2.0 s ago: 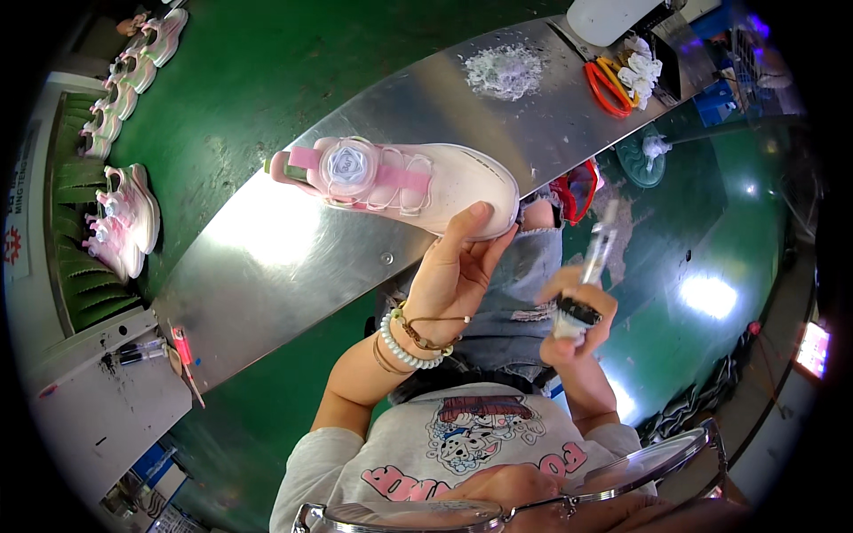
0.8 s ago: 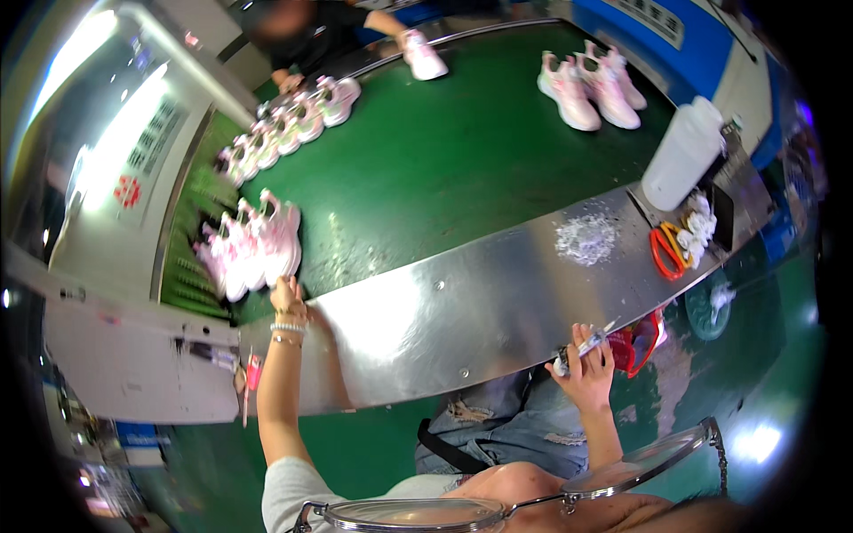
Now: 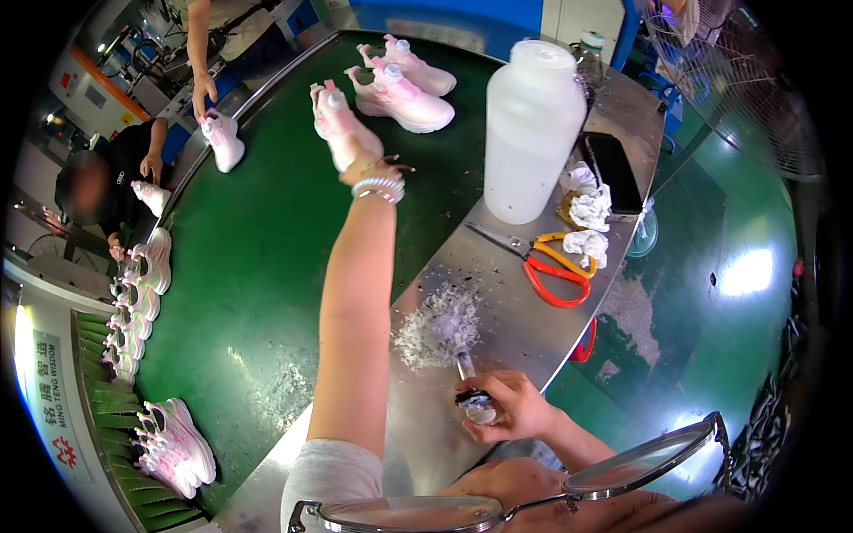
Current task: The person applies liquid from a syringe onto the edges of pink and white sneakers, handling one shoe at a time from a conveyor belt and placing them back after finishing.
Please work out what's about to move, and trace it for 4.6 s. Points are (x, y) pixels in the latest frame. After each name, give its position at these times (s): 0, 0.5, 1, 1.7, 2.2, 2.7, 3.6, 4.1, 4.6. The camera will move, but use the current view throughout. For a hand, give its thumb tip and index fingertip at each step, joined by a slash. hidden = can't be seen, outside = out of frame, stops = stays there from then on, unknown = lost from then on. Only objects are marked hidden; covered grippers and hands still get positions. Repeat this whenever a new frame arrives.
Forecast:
clear syringe with black taped grip: (469, 380) (471, 387) (461, 441) outside (434, 526) (454, 524) (433, 515) (448, 528) outside
pink and white sneaker: (345, 129) (335, 467) outside outside outside (331, 506) (366, 495) (394, 507) (399, 505)
left hand: (338, 109)/(327, 104) (307, 483)/(314, 464) outside/(286, 524) outside/(351, 527) (302, 531)/(277, 503) (252, 481)/(225, 458) outside/(314, 531) outside outside/(444, 508)
right hand: (470, 419)/(463, 386) (464, 412)/(465, 379) (470, 449)/(463, 438) outside outside (496, 530)/(470, 532) (452, 516)/(439, 520) (469, 530)/outside outside

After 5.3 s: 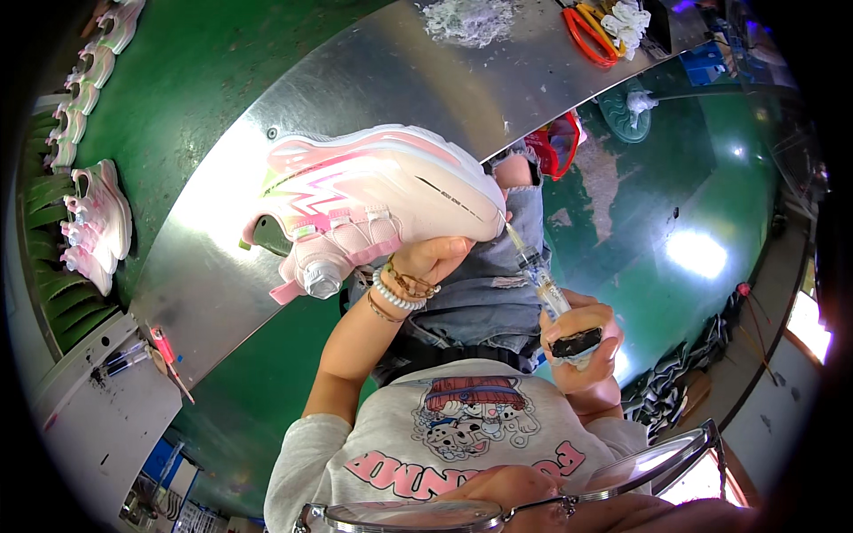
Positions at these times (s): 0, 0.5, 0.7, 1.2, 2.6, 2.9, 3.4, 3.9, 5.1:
clear syringe with black taped grip: (552, 298) (524, 283) (514, 279) (575, 267) (490, 67) (504, 64) (497, 79) (550, 255) (424, 243)
pink and white sneaker: (376, 203) (362, 151) (365, 140) (150, 124) (105, 190) stops
pink and white sneaker: hidden hidden hidden hidden hidden (264, 109) (278, 340) (284, 303) (267, 178)
left hand: (459, 251)/(470, 170) (465, 180)/(477, 154) (463, 169)/(473, 155) (185, 123)/(214, 109) outside (216, 179)/(234, 176) (164, 248)/(157, 228) (331, 196)/(299, 99) (162, 133)/(180, 88)
right hand: (613, 341)/(545, 327) (549, 360)/(514, 311) (524, 350)/(501, 313) (564, 335)/(565, 287) (489, 83)/(495, 71) (486, 72)/(492, 57) (476, 87)/(492, 83) (718, 332)/(567, 304) (491, 245)/(432, 270)

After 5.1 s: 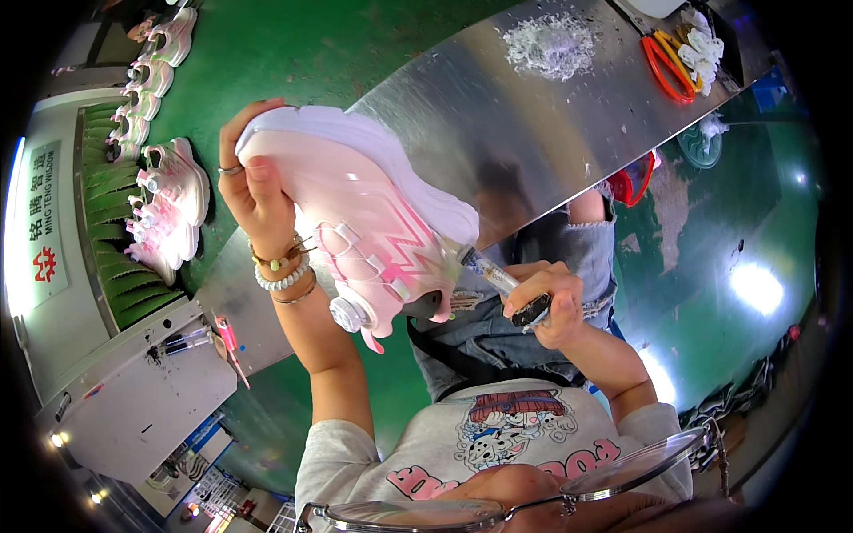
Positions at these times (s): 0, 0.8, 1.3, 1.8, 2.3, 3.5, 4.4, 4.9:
clear syringe with black taped grip: (504, 281) (500, 247) (493, 254) (509, 276) (555, 318) (593, 312) (640, 215) (580, 100)
pink and white sneaker: (363, 213) (362, 203) (390, 253) (418, 259) (426, 249) (449, 182) (193, 170) (193, 170)
left hand: (251, 158)/(265, 107) (252, 177)/(271, 172) (333, 316)/(353, 311) (422, 347)/(422, 298) (475, 332)/(487, 271) (537, 202)/(543, 187) (199, 210)/(207, 219) outside
right hand: (566, 292)/(508, 305) (547, 246)/(503, 272) (539, 247)/(496, 276) (560, 263)/(515, 295) (619, 310)/(558, 343) (632, 370)/(584, 334) (674, 240)/(634, 233) (568, 112)/(576, 103)

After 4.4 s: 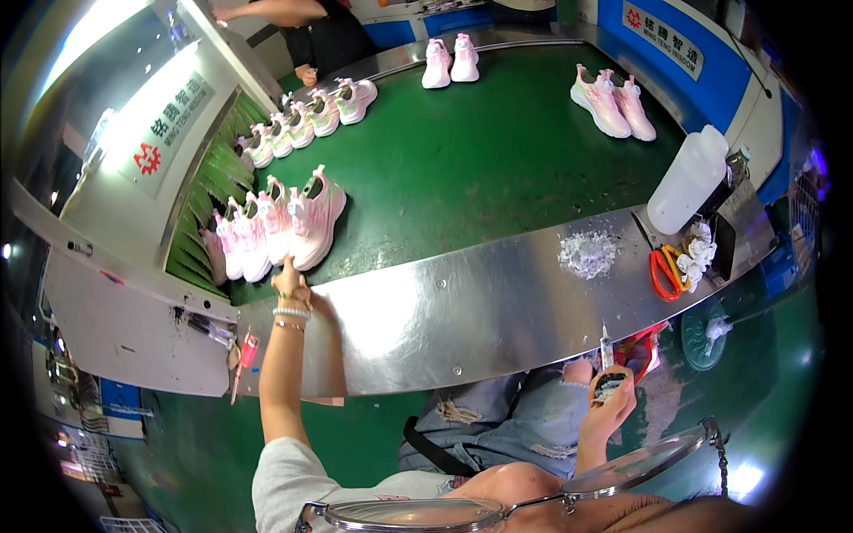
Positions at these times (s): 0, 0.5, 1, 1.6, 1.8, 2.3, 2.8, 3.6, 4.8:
clear syringe with black taped grip: (608, 364) (588, 292) (571, 301) (585, 302) (579, 308) (554, 414) (545, 399) (507, 400) (507, 385)
pink and white sneaker: (600, 104) (600, 104) (576, 92) (390, 389) (399, 382) (476, 386) (476, 360) (436, 327) (423, 375)
left hand: (283, 253)/(280, 264) (523, 161)/(525, 169) (588, 107)/(579, 118) (348, 422)/(352, 410) (339, 384)/(329, 367) (487, 381)/(495, 320) (478, 366)/(484, 307) (390, 258)/(404, 239) (362, 397)/(369, 394)
right hand: (629, 378)/(603, 377) (578, 298)/(585, 293) (564, 315)/(572, 312) (560, 311)/(576, 304) (562, 314)/(569, 311) (643, 477)/(560, 447) (604, 413)/(547, 424) (542, 402)/(510, 421) (538, 382)/(503, 405)

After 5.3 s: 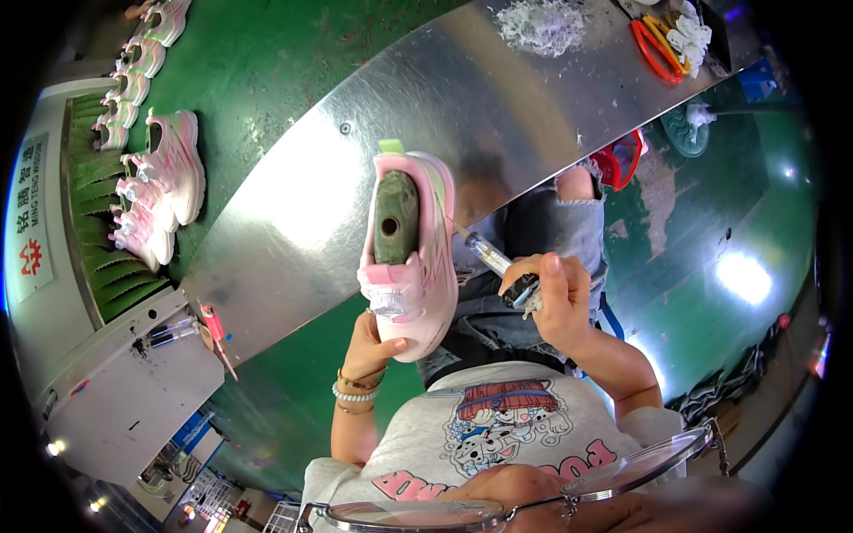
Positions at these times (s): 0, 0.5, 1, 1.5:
clear syringe with black taped grip: (501, 266) (521, 295) (609, 319) (610, 298)
pink and white sneaker: (409, 253) (413, 244) (446, 220) (460, 198)
left hand: (406, 342)/(405, 301) (447, 341)/(464, 276) (521, 280)/(530, 208) (548, 256)/(555, 165)
right hand: (551, 251)/(507, 292) (577, 288)/(530, 324) (664, 338)/(598, 347) (660, 349)/(600, 330)

